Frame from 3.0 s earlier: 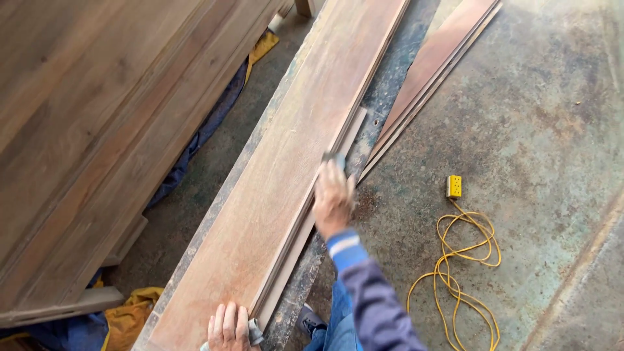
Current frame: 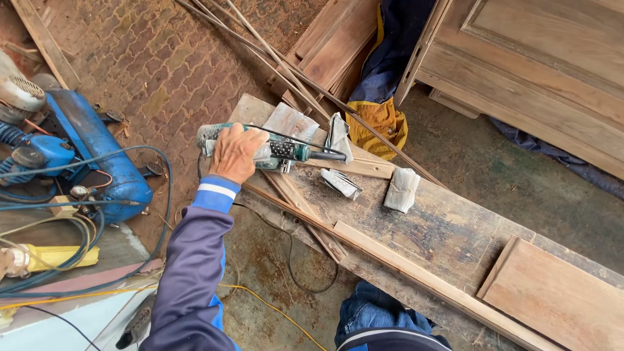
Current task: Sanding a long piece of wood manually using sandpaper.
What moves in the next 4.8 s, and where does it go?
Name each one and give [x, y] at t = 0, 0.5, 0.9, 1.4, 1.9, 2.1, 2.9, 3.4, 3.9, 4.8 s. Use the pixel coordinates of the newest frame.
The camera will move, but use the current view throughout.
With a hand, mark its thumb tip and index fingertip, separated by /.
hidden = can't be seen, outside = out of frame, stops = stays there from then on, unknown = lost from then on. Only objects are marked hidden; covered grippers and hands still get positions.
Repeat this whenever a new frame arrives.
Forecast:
gray sandpaper piece: hidden hidden hidden hidden outside outside [526, 346] outside outside outside
small pale blue folded wad: hidden [327, 192] [381, 252] [337, 236] [442, 289] [448, 294] [453, 298] [440, 292] [444, 290] [457, 308]
long thin wooden strip: [400, 267] [400, 267] [418, 267] [478, 303] outside outside outside outside outside outside
wide wooden board: [561, 297] [561, 297] [561, 297] [561, 297] [561, 297] [561, 297] [561, 297] [574, 313] [561, 305] [524, 274]
left hand: [249, 148]/[263, 134] [328, 197]/[327, 192] [382, 245]/[383, 248] [348, 252]/[364, 231] [451, 307]/[475, 298] [453, 310]/[477, 307] [455, 314]/[486, 311] [444, 305]/[476, 305] [447, 306]/[479, 305] [458, 319]/[491, 315]

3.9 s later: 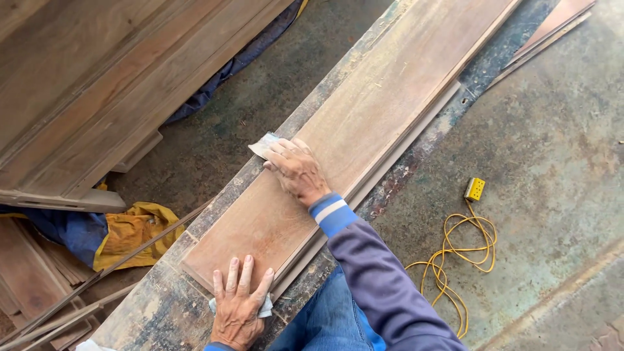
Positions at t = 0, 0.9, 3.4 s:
gray sandpaper piece: [265, 146] [353, 208] hidden
small pale blue folded wad: [244, 306] [259, 303] [304, 270]
long thin wooden strip: [356, 192] [395, 197] [291, 274]
wide wooden board: [356, 122] [335, 123] [335, 123]
left hand: [269, 296]/[271, 270] [282, 291]/[280, 265] [302, 272]/[301, 255]
right hand: [269, 167]/[266, 154] [339, 225]/[348, 205] unknown

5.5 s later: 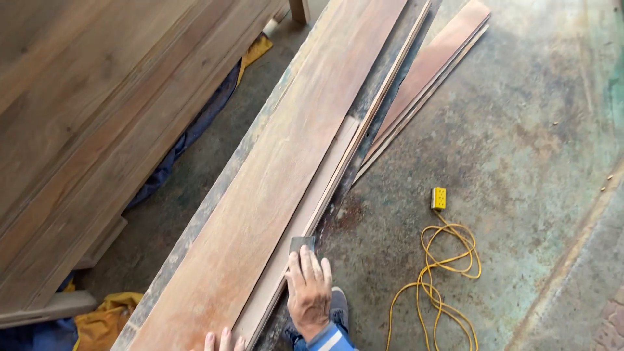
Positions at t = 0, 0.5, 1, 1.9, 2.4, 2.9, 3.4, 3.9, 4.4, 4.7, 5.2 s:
gray sandpaper piece: [302, 246] [319, 205] [311, 221] [282, 268] [273, 283] [273, 273] [275, 271] [268, 288] [275, 280] [285, 276] [304, 239]
long thin wooden strip: [327, 198] hidden hidden [307, 228] [306, 230] [304, 235] [305, 234] [292, 247] [293, 246] [299, 236] [315, 203]
right hand: [298, 256]/[305, 236] [315, 215]/[319, 199] [304, 240]/[308, 220] [285, 284]/[282, 269] [278, 295]/[275, 279] [279, 295]/[276, 277] [277, 299]/[272, 280] [267, 312]/[266, 291] [269, 306]/[267, 285] [276, 296]/[280, 274] [295, 258]/[297, 238]

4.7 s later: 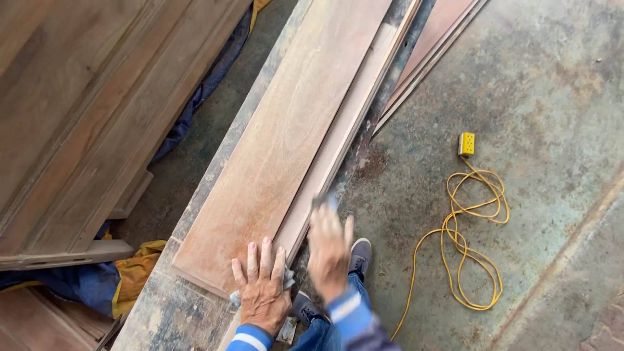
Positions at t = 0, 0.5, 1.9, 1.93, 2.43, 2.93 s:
gray sandpaper piece: [325, 203] [342, 167] [303, 236] [303, 238] [308, 222] [302, 215]
small pale blue folded wad: [263, 289] [283, 290] [265, 292] stops
long thin wooden strip: [334, 168] [346, 140] [327, 183] [326, 184] [331, 179] [322, 190]
right hand: [316, 222]/[319, 201] [334, 186]/[334, 166] [312, 252]/[305, 239] [313, 255]/[305, 242] [319, 233]/[311, 225] [320, 229]/[308, 220]

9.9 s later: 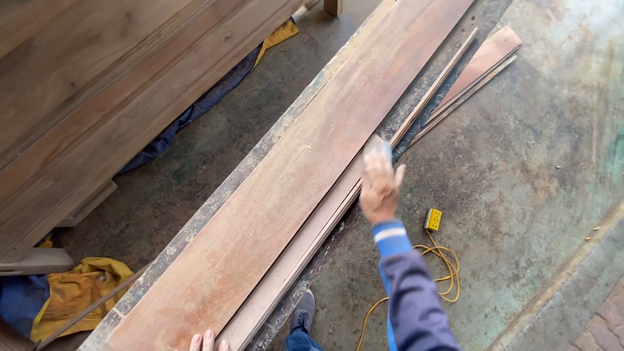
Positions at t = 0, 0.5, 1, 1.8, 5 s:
gray sandpaper piece: [377, 149] [328, 207] [303, 257] [323, 227] [352, 197]
long thin wooden strip: hidden [318, 234] [322, 234] [288, 271] hidden
right hand: [361, 174]/[359, 159] [326, 236]/[322, 229] [305, 274]/[303, 266] [302, 263]/[305, 245] [346, 215]/[348, 198]

